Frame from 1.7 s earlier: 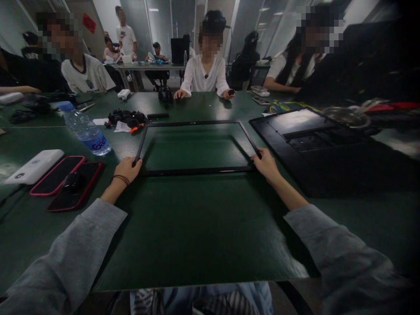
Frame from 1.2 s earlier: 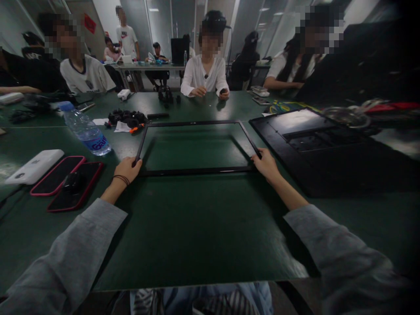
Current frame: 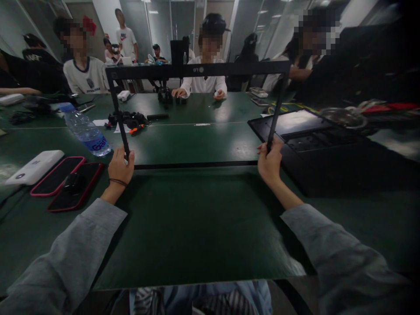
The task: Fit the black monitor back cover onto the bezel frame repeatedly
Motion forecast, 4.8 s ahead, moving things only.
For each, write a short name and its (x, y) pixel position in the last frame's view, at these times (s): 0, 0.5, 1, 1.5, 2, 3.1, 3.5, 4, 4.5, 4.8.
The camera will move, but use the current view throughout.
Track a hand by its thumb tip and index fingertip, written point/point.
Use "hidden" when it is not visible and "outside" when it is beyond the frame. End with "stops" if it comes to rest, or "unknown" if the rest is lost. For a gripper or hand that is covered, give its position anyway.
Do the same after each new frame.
black monitor bezel frame: (197, 118) (196, 147) (195, 151) (193, 147) (197, 132) (200, 138) (204, 138) (198, 141) stops
black monitor back cover: (320, 151) (320, 151) (320, 151) (320, 151) (326, 152) (198, 144) stops
left hand: (132, 152)/(129, 146) (140, 162)/(140, 161) (153, 164)/(151, 157) (161, 169)/(152, 168) (156, 162)/(150, 162) (157, 165)/(149, 162) (158, 167)/(151, 162) (161, 170)/(155, 169) (143, 157)/(138, 151) (142, 159)/(138, 153)
right hand: (265, 145)/(268, 134) (252, 156)/(252, 151) (251, 158)/(251, 153) (318, 167)/(349, 154) (331, 182)/(386, 172) (267, 144)/(264, 141) (258, 151)/(263, 139) (254, 152)/(257, 141) stops

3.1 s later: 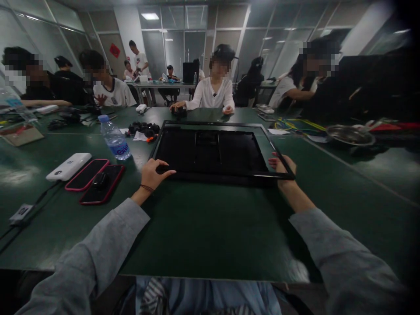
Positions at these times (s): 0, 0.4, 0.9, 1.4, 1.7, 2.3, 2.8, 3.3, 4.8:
left hand: (174, 171)/(167, 167) (175, 172)/(168, 168) (176, 175)/(171, 174) (160, 163)/(155, 158) (158, 165)/(155, 159) stops
right hand: (275, 157)/(273, 155) (267, 163)/(272, 153) (263, 164)/(266, 154) stops

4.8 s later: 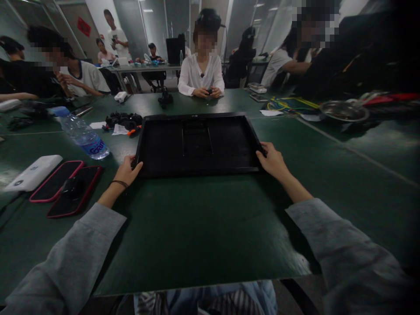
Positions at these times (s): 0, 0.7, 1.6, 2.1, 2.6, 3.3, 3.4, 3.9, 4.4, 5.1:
left hand: (142, 163)/(136, 157) (141, 163)/(135, 150) (142, 163)/(144, 155) stops

